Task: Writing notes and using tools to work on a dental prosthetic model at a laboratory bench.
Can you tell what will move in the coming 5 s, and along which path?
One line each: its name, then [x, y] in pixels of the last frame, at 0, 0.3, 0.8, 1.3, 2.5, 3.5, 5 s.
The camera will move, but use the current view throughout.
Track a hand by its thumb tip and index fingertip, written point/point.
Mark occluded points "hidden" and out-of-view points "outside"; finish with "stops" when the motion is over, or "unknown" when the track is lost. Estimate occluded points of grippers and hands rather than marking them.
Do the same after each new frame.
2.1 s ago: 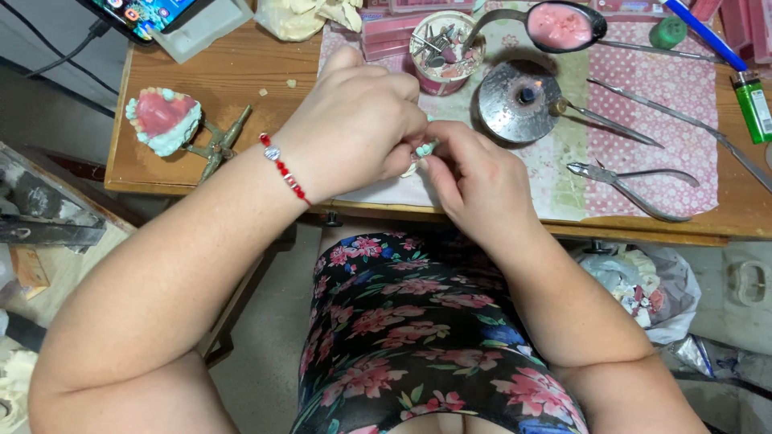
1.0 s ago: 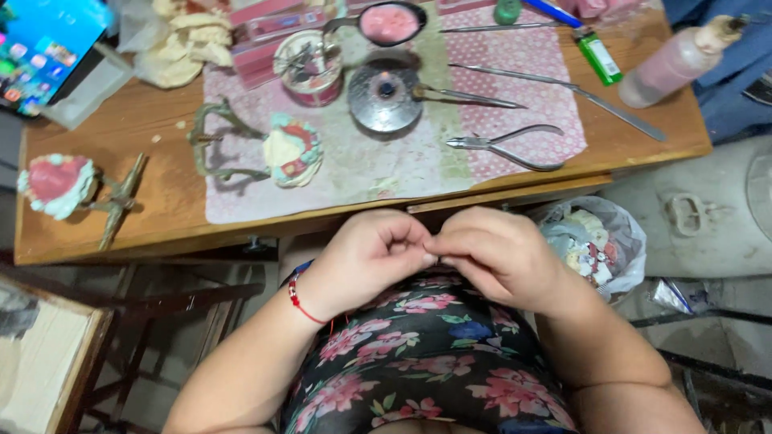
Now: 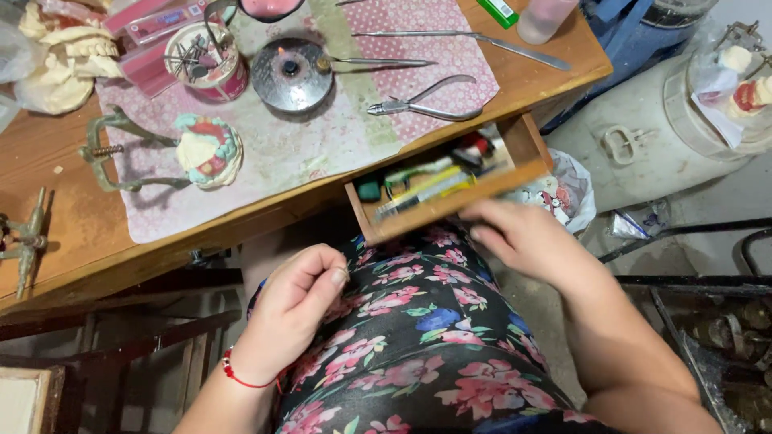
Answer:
small wire dental clasp: hidden hidden hidden [411, 228] [401, 211] [404, 204] hidden
wooden desk drawer: [451, 183] [428, 166] stops
red and black wire cutters: [473, 152] [462, 190] [505, 201] [464, 226] [459, 223] [447, 196] hidden
steel dental pliers: [413, 105] [413, 105] [413, 105] [413, 105] [413, 105] [413, 105] [428, 145]
left hand: [342, 269]/[340, 286] [351, 276]/[353, 287] [367, 253]/[364, 267] [401, 228]/[393, 237] [389, 220]/[391, 225] [395, 207]/[391, 216] [278, 239]/[280, 252]
right hand: [477, 234]/[466, 220] [495, 234]/[508, 230] [527, 241]/[522, 222] [482, 272]/[439, 250] [482, 255]/[451, 229] [453, 230]/[448, 191] [418, 161]/[398, 135]

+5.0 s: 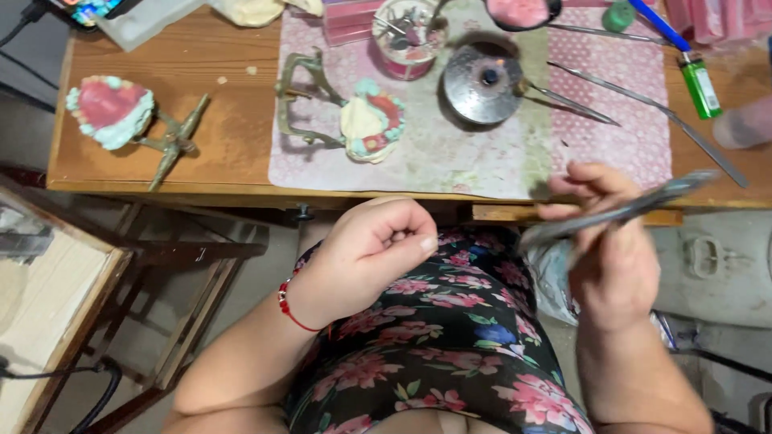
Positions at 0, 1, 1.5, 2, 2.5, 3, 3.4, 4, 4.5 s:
small wire dental clasp: hidden [397, 243] [403, 252] [423, 241] [416, 236] [420, 233] [416, 232] [424, 244] [432, 253]
steel dental pliers: [621, 212] [418, 249] [424, 256] [438, 254] [440, 252] [445, 254] [441, 255] [436, 267] [445, 276]
left hand: [430, 240]/[423, 251] [390, 244]/[385, 262] [398, 252]/[391, 270] [419, 260]/[416, 244] [405, 237]/[412, 238] [407, 232]/[412, 235] [406, 232]/[411, 235] [413, 245]/[414, 257] [421, 254]/[419, 265]
right hand: [608, 226]/[578, 182] [418, 242]/[415, 253] [422, 251]/[415, 262] [431, 252]/[424, 248] [444, 240]/[441, 257] [451, 255]/[425, 262] [439, 265]/[436, 286] [436, 298]/[452, 315] [445, 305]/[458, 322]

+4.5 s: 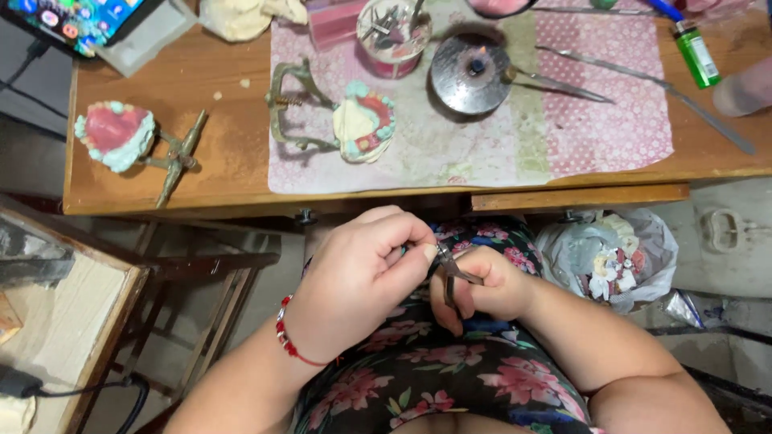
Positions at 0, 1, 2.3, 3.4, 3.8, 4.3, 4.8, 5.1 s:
steel dental pliers: [451, 268] [631, 30] stops
metal wax carver: [562, 87] [562, 87] [557, 90] [589, 37] [582, 40] [571, 62] [562, 76] [555, 85]
left hand: [425, 247]/[425, 258] [329, 112]/[327, 116] [336, 103]/[338, 106] stops
right hand: [453, 296]/[469, 312] [614, 72]/[623, 68] [566, 77]/[551, 80] [600, 16]/[586, 25] [585, 17]/[572, 26] [586, 47]/[565, 52] [579, 64]/[563, 66] [573, 75]/[557, 81]

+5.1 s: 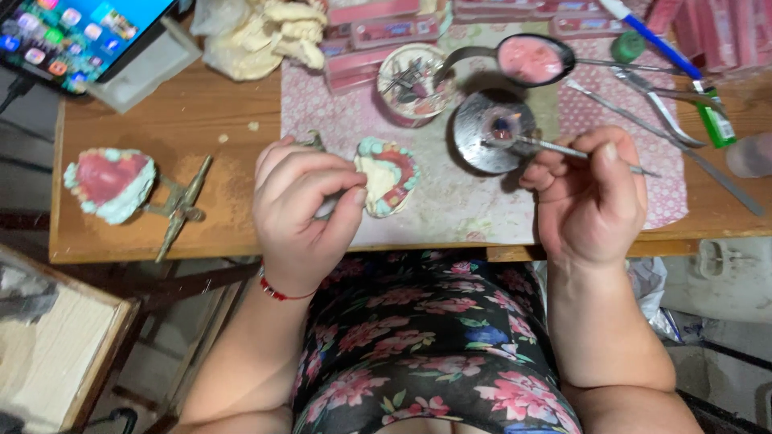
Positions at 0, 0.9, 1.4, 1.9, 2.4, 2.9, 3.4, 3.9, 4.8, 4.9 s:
metal wax carver: [579, 154] [461, 239] [465, 241] [458, 241] [470, 242] [462, 244] [461, 245] [594, 157] [582, 166] [582, 166]
left hand: [361, 181]/[361, 185] [360, 180]/[359, 184] [360, 180]/[359, 186] [361, 182]/[360, 187] [361, 183]/[360, 187] [360, 182]/[360, 188] [360, 183]/[360, 188] [355, 178]/[356, 175] [440, 228]/[436, 232] [438, 232]/[436, 235]
right hand: [600, 150]/[582, 151] [459, 244]/[451, 231] [467, 247]/[456, 238] [459, 248]/[449, 237] [472, 248]/[461, 241] [461, 247]/[452, 237] [465, 251]/[453, 241] [590, 188]/[588, 167] [452, 242]/[454, 225] [450, 237]/[448, 227]

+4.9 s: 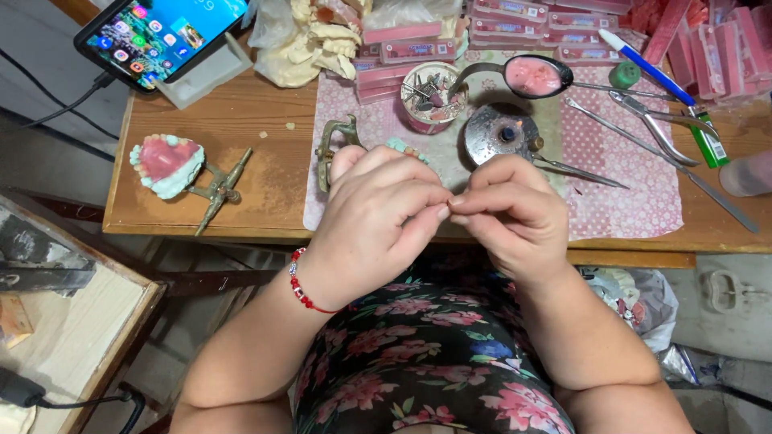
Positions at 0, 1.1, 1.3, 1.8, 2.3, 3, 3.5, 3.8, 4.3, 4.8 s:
small wire dental clasp: [450, 205] [432, 206] [429, 208] [411, 193] hidden hidden hidden hidden hidden hidden
left hand: [446, 202]/[444, 207] [413, 197]/[427, 195] [412, 207]/[424, 201] [408, 199]/[394, 183] [407, 201]/[405, 183] [409, 194]/[403, 185] [408, 200]/[401, 185] [406, 201]/[400, 185] [403, 207]/[395, 170] [407, 201]/[396, 181]
right hand: [456, 213]/[455, 204] [441, 208]/[430, 211] [435, 212]/[435, 217] [418, 196]/[423, 205] [429, 189]/[435, 197] [420, 190]/[415, 173] stops

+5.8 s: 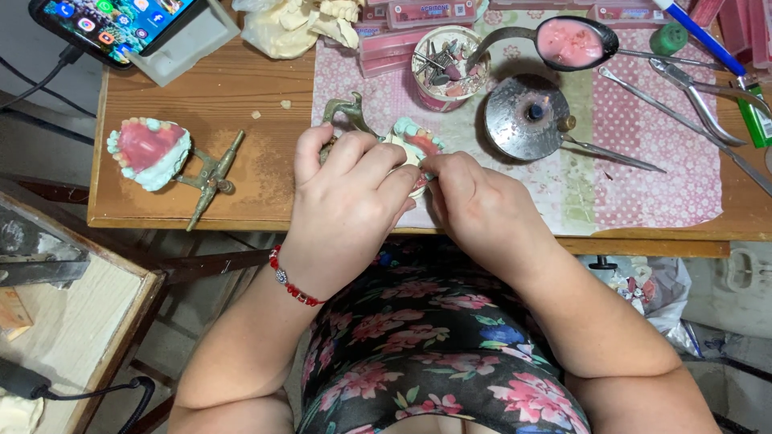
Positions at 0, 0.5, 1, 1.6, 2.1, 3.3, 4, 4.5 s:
left hand: [418, 185]/[404, 181] [417, 187]/[405, 179] [415, 182]/[404, 180] [419, 196]/[409, 176] [418, 196]/[413, 174] [405, 209]/[407, 170] stops

